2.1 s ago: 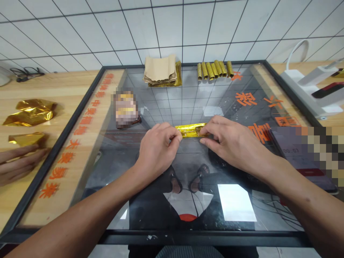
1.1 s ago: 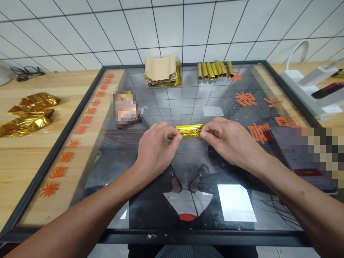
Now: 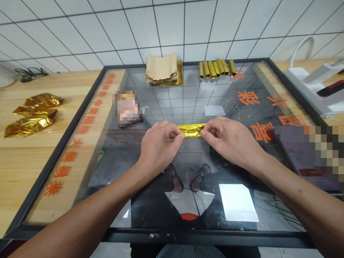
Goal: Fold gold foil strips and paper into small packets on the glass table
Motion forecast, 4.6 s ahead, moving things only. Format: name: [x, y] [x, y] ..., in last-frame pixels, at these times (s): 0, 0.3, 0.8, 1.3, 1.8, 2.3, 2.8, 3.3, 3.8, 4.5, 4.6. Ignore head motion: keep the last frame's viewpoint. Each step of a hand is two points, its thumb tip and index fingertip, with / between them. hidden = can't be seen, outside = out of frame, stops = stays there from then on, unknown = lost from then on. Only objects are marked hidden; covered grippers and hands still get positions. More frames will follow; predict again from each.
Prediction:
left hand: [179, 134]/[178, 141] [180, 134]/[178, 143] [180, 136]/[177, 144] [182, 140]/[183, 141] [184, 140]/[186, 143] [184, 141]/[186, 144] [184, 138]/[183, 145] [182, 137]/[182, 144] [181, 138]/[182, 143] [183, 139]/[181, 141] [183, 139]/[180, 141]

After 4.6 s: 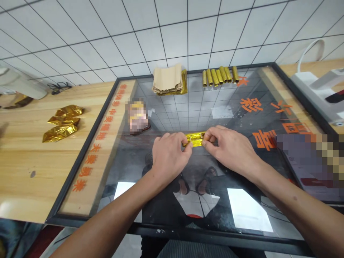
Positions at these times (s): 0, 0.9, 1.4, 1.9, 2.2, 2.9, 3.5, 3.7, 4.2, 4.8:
left hand: [187, 145]/[184, 147] [181, 145]/[181, 150] [181, 146]/[182, 147] [182, 147]/[188, 149] [187, 154]/[190, 152] [199, 158]/[200, 147] [200, 158]/[202, 147] stops
right hand: [207, 142]/[208, 143] [207, 141]/[208, 142] [207, 141]/[208, 142] [207, 142]/[208, 142] [207, 141]/[207, 143] [211, 140]/[210, 140] [216, 138]/[216, 138] [213, 138]/[217, 140] [214, 140]/[216, 141] [226, 145]/[209, 139]

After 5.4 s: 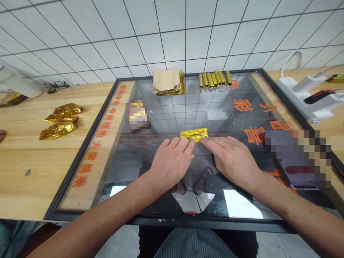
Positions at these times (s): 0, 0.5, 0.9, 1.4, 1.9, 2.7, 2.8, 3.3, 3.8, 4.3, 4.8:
left hand: [191, 155]/[192, 142] [187, 157]/[189, 145] [187, 152]/[190, 145] [187, 152]/[192, 143] [186, 154]/[184, 144] [183, 141]/[182, 145] [182, 141]/[182, 145] [183, 128]/[183, 132] [188, 132]/[188, 136] [188, 134]/[189, 136] [189, 136]/[192, 131]
right hand: [215, 147]/[201, 142] [212, 148]/[199, 142] [209, 149]/[198, 143] [207, 152]/[198, 143] [212, 151]/[202, 142] [209, 140]/[210, 144] [208, 139]/[210, 144] [203, 138]/[203, 141] [202, 138]/[203, 140] [202, 134]/[200, 137] [202, 139]/[199, 138]

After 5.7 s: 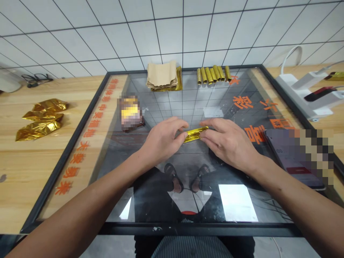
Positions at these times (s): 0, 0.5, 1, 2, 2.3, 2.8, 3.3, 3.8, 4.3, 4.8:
folded gold foil strip: [195, 134] [195, 134] [198, 133] [197, 134] [196, 134] [191, 139] stops
left hand: [183, 134]/[187, 132] [191, 141]/[187, 141] [193, 142]/[186, 143] [192, 137]/[187, 142] [188, 139]/[183, 142] [186, 146]/[181, 149] [180, 145]/[177, 152] [177, 147]/[174, 151] [177, 146]/[173, 153] [179, 144]/[176, 142]
right hand: [205, 137]/[201, 138] [204, 138]/[202, 139] [204, 138]/[203, 140] [202, 139]/[203, 140] [204, 139]/[204, 141] [200, 144]/[201, 146] [203, 142]/[204, 142] [203, 141]/[206, 143] [203, 143]/[206, 144] [204, 142]/[209, 146]

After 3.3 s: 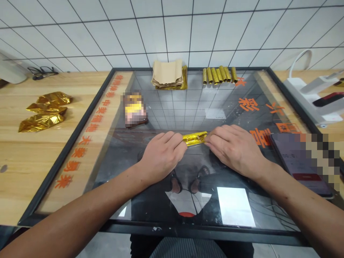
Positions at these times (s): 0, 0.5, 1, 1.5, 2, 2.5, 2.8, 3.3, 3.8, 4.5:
folded gold foil strip: [194, 138] [193, 139] [193, 140] [193, 138] [190, 135] [187, 143] [186, 146] [188, 146] [192, 148] [192, 139]
left hand: [183, 145]/[179, 151] [180, 146]/[177, 150] [180, 146]/[175, 152] [183, 143]/[179, 141] [191, 145]/[192, 143] [181, 143]/[183, 140] [182, 146]/[189, 135] [183, 147]/[194, 135] [178, 145]/[191, 142] [182, 147]/[181, 147]
right hand: [207, 143]/[208, 143] [207, 142]/[209, 143] [207, 143]/[209, 145] [208, 142]/[212, 147] [200, 149]/[203, 154] [210, 141]/[205, 133] [207, 146]/[196, 143] [205, 147]/[198, 145] [201, 143]/[199, 142] [209, 140]/[205, 138]

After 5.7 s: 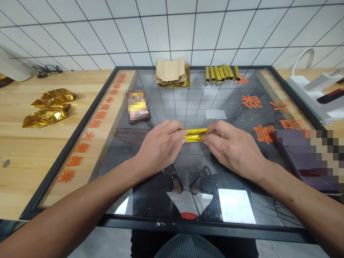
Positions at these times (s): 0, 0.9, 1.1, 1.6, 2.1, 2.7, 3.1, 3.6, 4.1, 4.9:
folded gold foil strip: [195, 135] [192, 135] [192, 135] [191, 134] [190, 135] [190, 131] stops
left hand: [184, 138]/[186, 139] [183, 144]/[182, 141] [182, 143]/[183, 139] [182, 141]/[183, 139] [183, 142]/[183, 140] [180, 135]/[182, 139] [180, 137]/[181, 137] [179, 132]/[180, 137] [178, 130]/[179, 137] [178, 130]/[178, 137]
right hand: [208, 141]/[205, 145] [205, 141]/[202, 142] [205, 141]/[202, 142] [205, 136]/[201, 139] [204, 138]/[202, 142] [203, 131]/[198, 133] [203, 133]/[198, 133] [202, 132]/[198, 131] [202, 133]/[197, 131] [199, 130]/[197, 133]

